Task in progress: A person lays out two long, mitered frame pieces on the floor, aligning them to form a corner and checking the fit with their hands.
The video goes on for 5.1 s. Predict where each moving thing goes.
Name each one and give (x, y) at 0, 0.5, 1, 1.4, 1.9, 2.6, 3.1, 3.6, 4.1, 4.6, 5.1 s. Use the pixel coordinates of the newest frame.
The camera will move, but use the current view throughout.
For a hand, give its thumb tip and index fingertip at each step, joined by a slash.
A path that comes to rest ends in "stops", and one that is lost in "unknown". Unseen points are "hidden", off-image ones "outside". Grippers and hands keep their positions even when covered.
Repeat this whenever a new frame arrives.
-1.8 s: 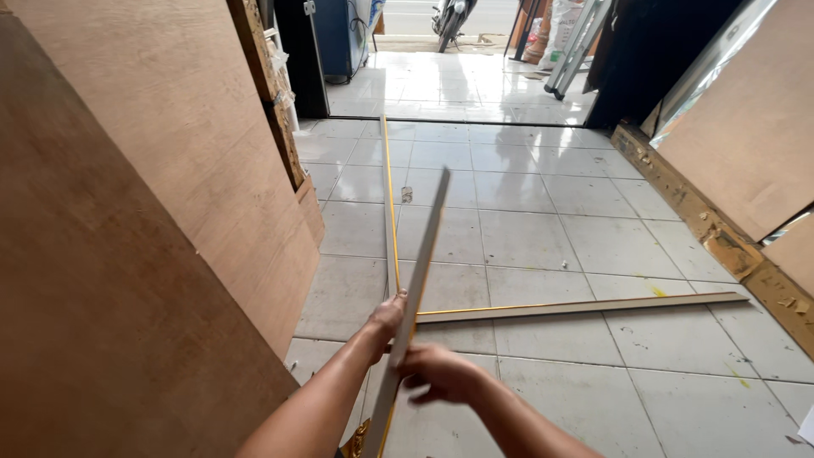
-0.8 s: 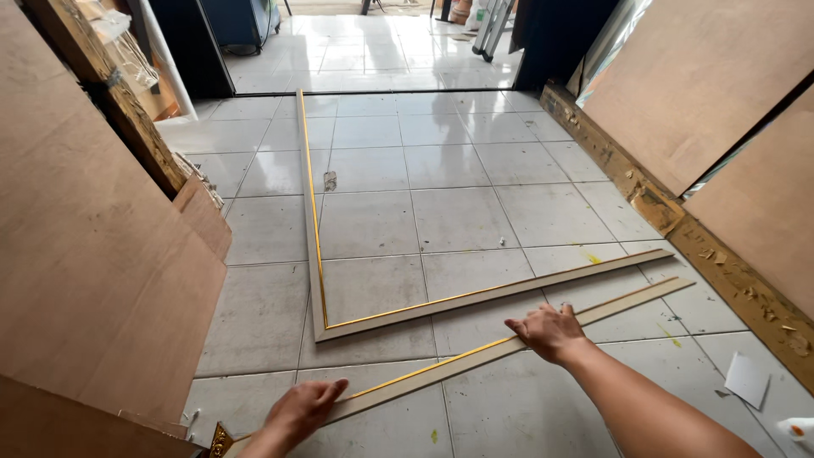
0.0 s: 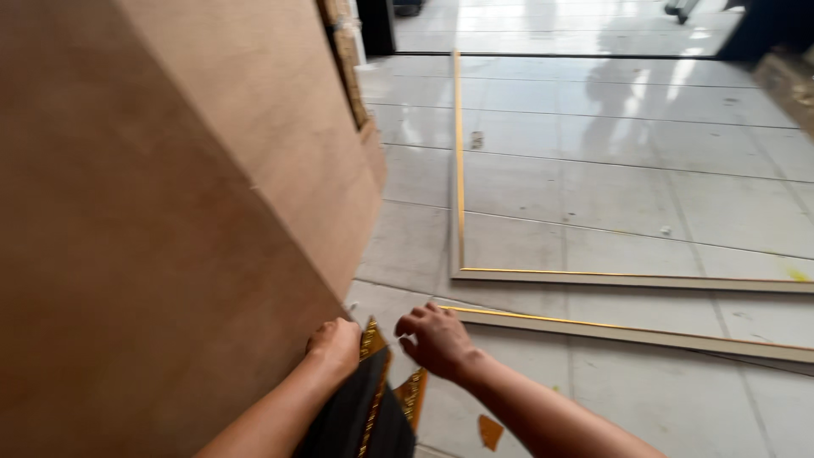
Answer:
long gray frame strip with gold edge: (649, 338) (649, 338) (649, 338) (649, 338) (649, 338) (649, 338) (642, 340) (693, 343) (724, 347) (706, 330) (709, 331)
long gray frame strip with gold edge: hidden hidden (386, 405) (406, 329) (435, 269) (431, 261) (412, 239) (443, 219) (448, 216) (441, 206) (442, 212)
left hand: (349, 342)/(350, 344) (326, 416)/(333, 411) (417, 365)/(387, 365) (431, 302)/(434, 314) (447, 244)/(436, 242) (445, 239)/(428, 240) (408, 318)/(400, 294) (453, 368)/(455, 319) (468, 370)/(470, 326) (472, 370)/(475, 323) (477, 377)/(480, 331)
right hand: (405, 338)/(403, 334) (354, 378)/(353, 379) (434, 273)/(422, 294) (434, 283)/(433, 280) (427, 274)/(445, 260) (435, 339)/(435, 349) (457, 337)/(453, 316) (516, 386)/(494, 371) (517, 385)/(505, 366) (509, 369)/(503, 350) (502, 380)/(501, 357)

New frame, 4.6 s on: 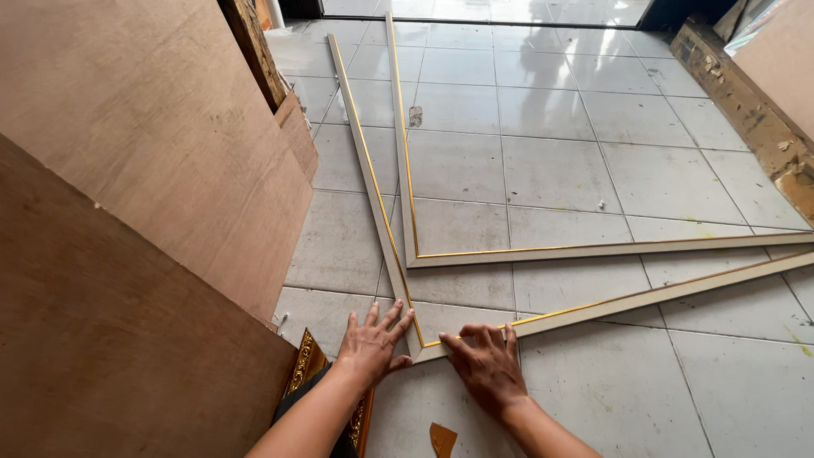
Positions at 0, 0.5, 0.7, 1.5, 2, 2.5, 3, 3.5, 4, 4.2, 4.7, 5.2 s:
small white glue bottle: hidden hidden hidden outside outside outside (662, 352) (455, 375) (421, 390) stops
left hand: (413, 362)/(413, 312) (418, 370)/(419, 320) (410, 366)/(422, 319) (559, 348)/(570, 300) (671, 371)/(693, 326) (655, 360)/(677, 318) (498, 340)/(502, 294) (391, 376)/(379, 327) (407, 389)/(407, 333) (410, 386)/(409, 329) (415, 382)/(418, 334) (416, 376)/(418, 334)
right hand: (450, 357)/(443, 338) (443, 369)/(442, 345) (444, 373)/(442, 341) (683, 342)/(694, 324) outside outside (638, 341)/(640, 331) (446, 385)/(450, 367) (425, 402)/(419, 389) (448, 395)/(431, 366) (446, 372)/(440, 350) (443, 370)/(439, 351)

